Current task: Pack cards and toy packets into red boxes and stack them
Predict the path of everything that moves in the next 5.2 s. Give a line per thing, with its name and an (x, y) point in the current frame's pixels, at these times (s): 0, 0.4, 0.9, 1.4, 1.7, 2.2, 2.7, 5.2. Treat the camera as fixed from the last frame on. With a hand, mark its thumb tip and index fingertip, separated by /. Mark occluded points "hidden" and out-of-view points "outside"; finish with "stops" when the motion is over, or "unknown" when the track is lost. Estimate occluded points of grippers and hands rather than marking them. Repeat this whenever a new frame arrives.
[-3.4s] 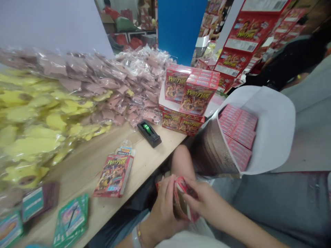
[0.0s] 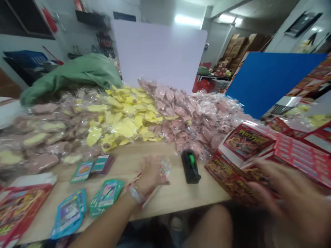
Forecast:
red printed toy box: (151, 183) (148, 189) (171, 247) outside outside outside outside (161, 166)
left hand: (176, 185)/(168, 158) (154, 197)/(144, 172) (158, 244)/(151, 198) outside/(161, 229) (159, 243)/(156, 226) outside/(155, 200) (152, 242)/(164, 226) unknown
right hand: (228, 187)/(222, 166) (150, 182)/(146, 178) (175, 233)/(167, 209) outside/(169, 239) (182, 226)/(171, 211) (158, 223)/(152, 225) (172, 241)/(163, 232) (159, 166)/(166, 161)

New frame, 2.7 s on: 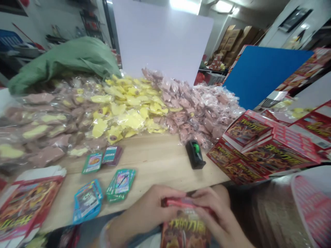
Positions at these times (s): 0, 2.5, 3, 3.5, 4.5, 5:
red printed toy box: (184, 226) (170, 154) (244, 125) (246, 132) stops
red printed toy box: (27, 205) hidden hidden (193, 187) (185, 217) (174, 159)
right hand: (200, 207)/(191, 202) (171, 154)/(176, 149) (242, 119)/(255, 112) (201, 175)/(194, 166) (182, 188)/(172, 185) unknown

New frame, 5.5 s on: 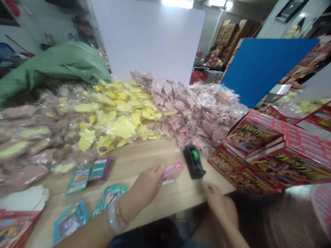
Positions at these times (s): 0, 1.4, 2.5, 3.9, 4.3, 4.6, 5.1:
red printed toy box: (170, 173) hidden hidden (179, 191) (173, 186) (171, 185) (148, 226)
bunch of cards and toy packet: hidden (85, 169) (43, 172) (204, 208) (199, 196) hidden hidden

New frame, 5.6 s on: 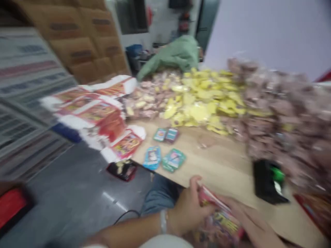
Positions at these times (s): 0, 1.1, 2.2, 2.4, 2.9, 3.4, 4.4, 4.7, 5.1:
red printed toy box: (217, 224) (216, 225) (259, 189) (254, 184) (240, 170) outside outside stops
red printed toy box: (126, 145) (126, 145) (126, 145) (126, 145) hidden hidden outside outside (247, 167)
left hand: (221, 212)/(203, 178) (223, 205)/(234, 197) (247, 184)/(245, 178) (190, 146)/(188, 143) unknown

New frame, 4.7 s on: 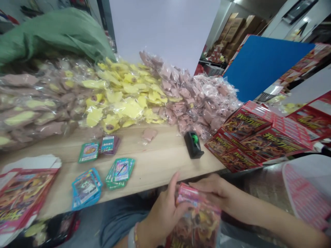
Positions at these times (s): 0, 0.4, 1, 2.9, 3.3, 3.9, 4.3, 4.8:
red printed toy box: (195, 219) (173, 150) (176, 153) (169, 166) (175, 161) (174, 155) (187, 193) (202, 204)
bunch of cards and toy packet: hidden hidden hidden hidden (162, 127) (205, 154) hidden hidden
left hand: (188, 203)/(178, 172) (171, 159)/(179, 149) (176, 151)/(178, 147) (158, 165)/(165, 148) (175, 166)/(181, 153) (177, 166)/(182, 142) (194, 186)/(189, 152) (207, 196)/(201, 189)
right hand: (199, 201)/(183, 192) (205, 151)/(204, 149) (195, 150)/(192, 158) unknown

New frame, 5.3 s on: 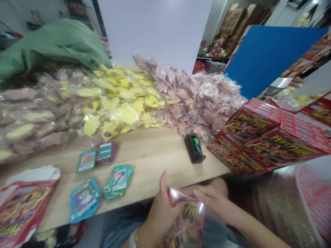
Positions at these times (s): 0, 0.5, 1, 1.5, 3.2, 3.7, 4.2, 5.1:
red printed toy box: (185, 220) (176, 232) (185, 231) (186, 158) (169, 158) (257, 118) (235, 117) (231, 117)
red printed toy box: (23, 209) (23, 209) (23, 209) (23, 209) hidden hidden (234, 155) (233, 157)
left hand: (183, 201)/(167, 174) (186, 212)/(171, 171) (189, 227)/(174, 171) (180, 164)/(184, 153) unknown
right hand: (194, 193)/(182, 193) (183, 217)/(172, 194) (185, 199)/(173, 196) unknown

